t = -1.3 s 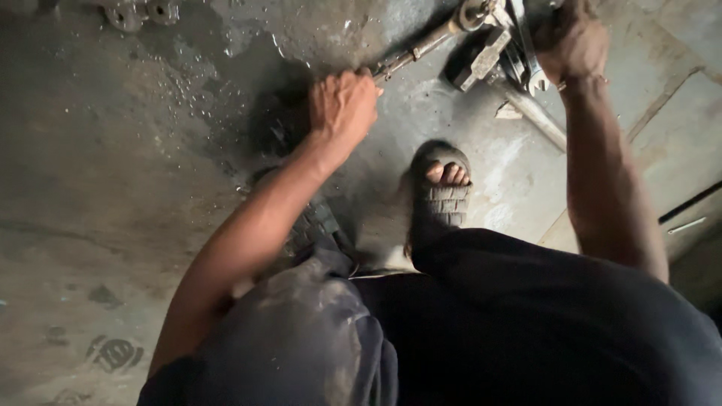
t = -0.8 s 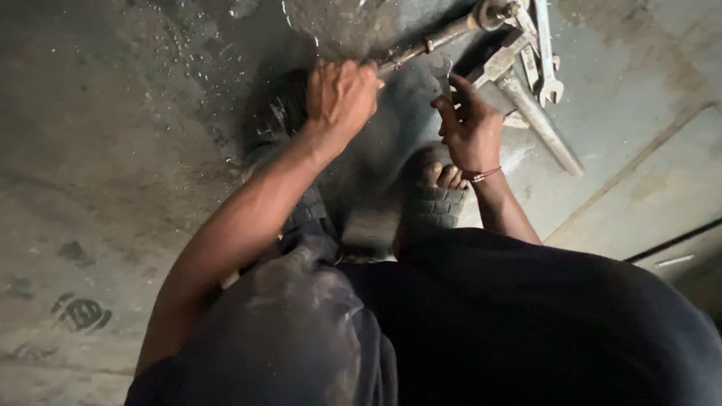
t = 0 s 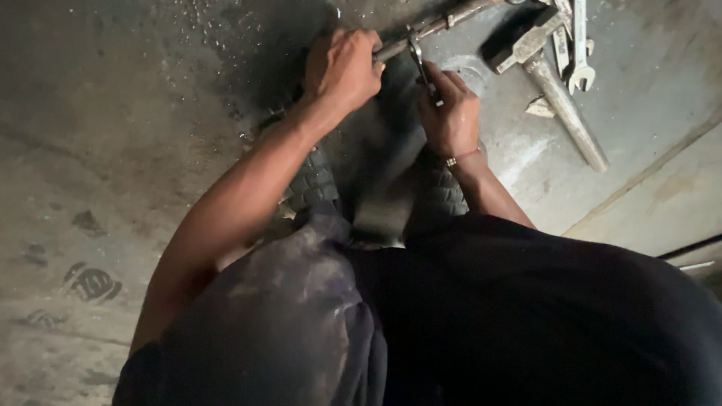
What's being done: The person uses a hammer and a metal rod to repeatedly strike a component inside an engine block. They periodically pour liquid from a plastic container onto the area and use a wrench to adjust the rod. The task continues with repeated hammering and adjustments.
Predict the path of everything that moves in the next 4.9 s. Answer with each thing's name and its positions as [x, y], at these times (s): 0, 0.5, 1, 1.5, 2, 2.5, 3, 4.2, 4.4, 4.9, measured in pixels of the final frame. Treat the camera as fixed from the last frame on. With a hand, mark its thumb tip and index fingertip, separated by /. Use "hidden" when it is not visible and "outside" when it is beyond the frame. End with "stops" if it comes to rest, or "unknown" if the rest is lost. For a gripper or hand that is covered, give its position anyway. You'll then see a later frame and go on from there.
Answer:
metal tie rod with ball joint: [435, 27] [429, 34] [429, 34] [429, 32] [430, 34] [426, 34] [426, 41] [416, 51] [424, 46] [425, 50]
small open-ended wrench: [423, 70] [412, 71] [423, 114] [445, 118] [425, 92] [411, 72] [406, 80] [401, 95] [409, 105] [407, 105]
large open-ended wrench: [580, 34] [580, 34] [580, 34] [580, 34] [580, 34] [580, 34] [580, 34] [580, 34] [580, 34] [565, 31]
left hand: [378, 68]/[374, 51] [378, 70]/[370, 62] [380, 68]/[373, 54] [380, 65]/[375, 50] [378, 67]/[374, 52] [375, 68]/[371, 55] [387, 75]/[371, 72] [402, 71]/[393, 48] [403, 71]/[393, 50] [404, 74]/[391, 56]
right hand: [423, 89]/[423, 62] [408, 86]/[410, 71] [429, 115]/[414, 100] [439, 119]/[429, 109] [424, 121]/[420, 113] [424, 109]/[417, 75] [410, 104]/[412, 85] [406, 120]/[407, 106] [499, 92]/[490, 88] [546, 52]/[567, 24]

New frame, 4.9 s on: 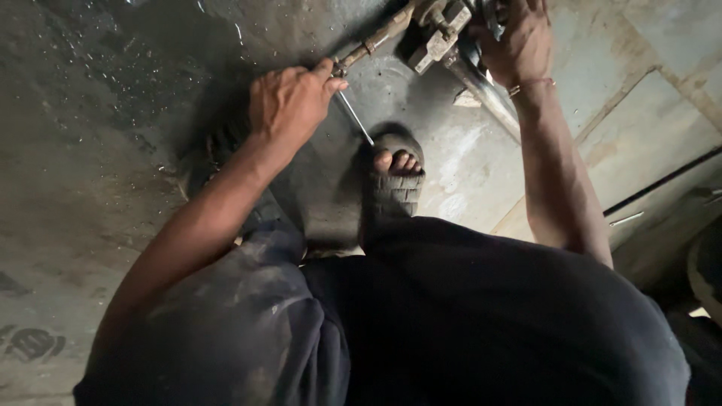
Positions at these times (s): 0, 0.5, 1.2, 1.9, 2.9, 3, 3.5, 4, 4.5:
small open-ended wrench: [354, 114] [354, 107] [361, 112] [360, 111] [354, 121] [353, 119] [352, 118] [355, 113] [356, 97]
large open-ended wrench: [492, 16] [539, 13] [425, 74] [414, 74] [432, 109] [431, 106] [430, 112] [459, 142] [459, 142]
right hand: [484, 25]/outside [543, 27]/[555, 21] [441, 86]/[439, 72] [429, 88]/[431, 60] [444, 102]/[429, 101] [444, 102]/[425, 102] [443, 108]/[429, 103] [399, 143]/[401, 114] [366, 127]/[372, 120]

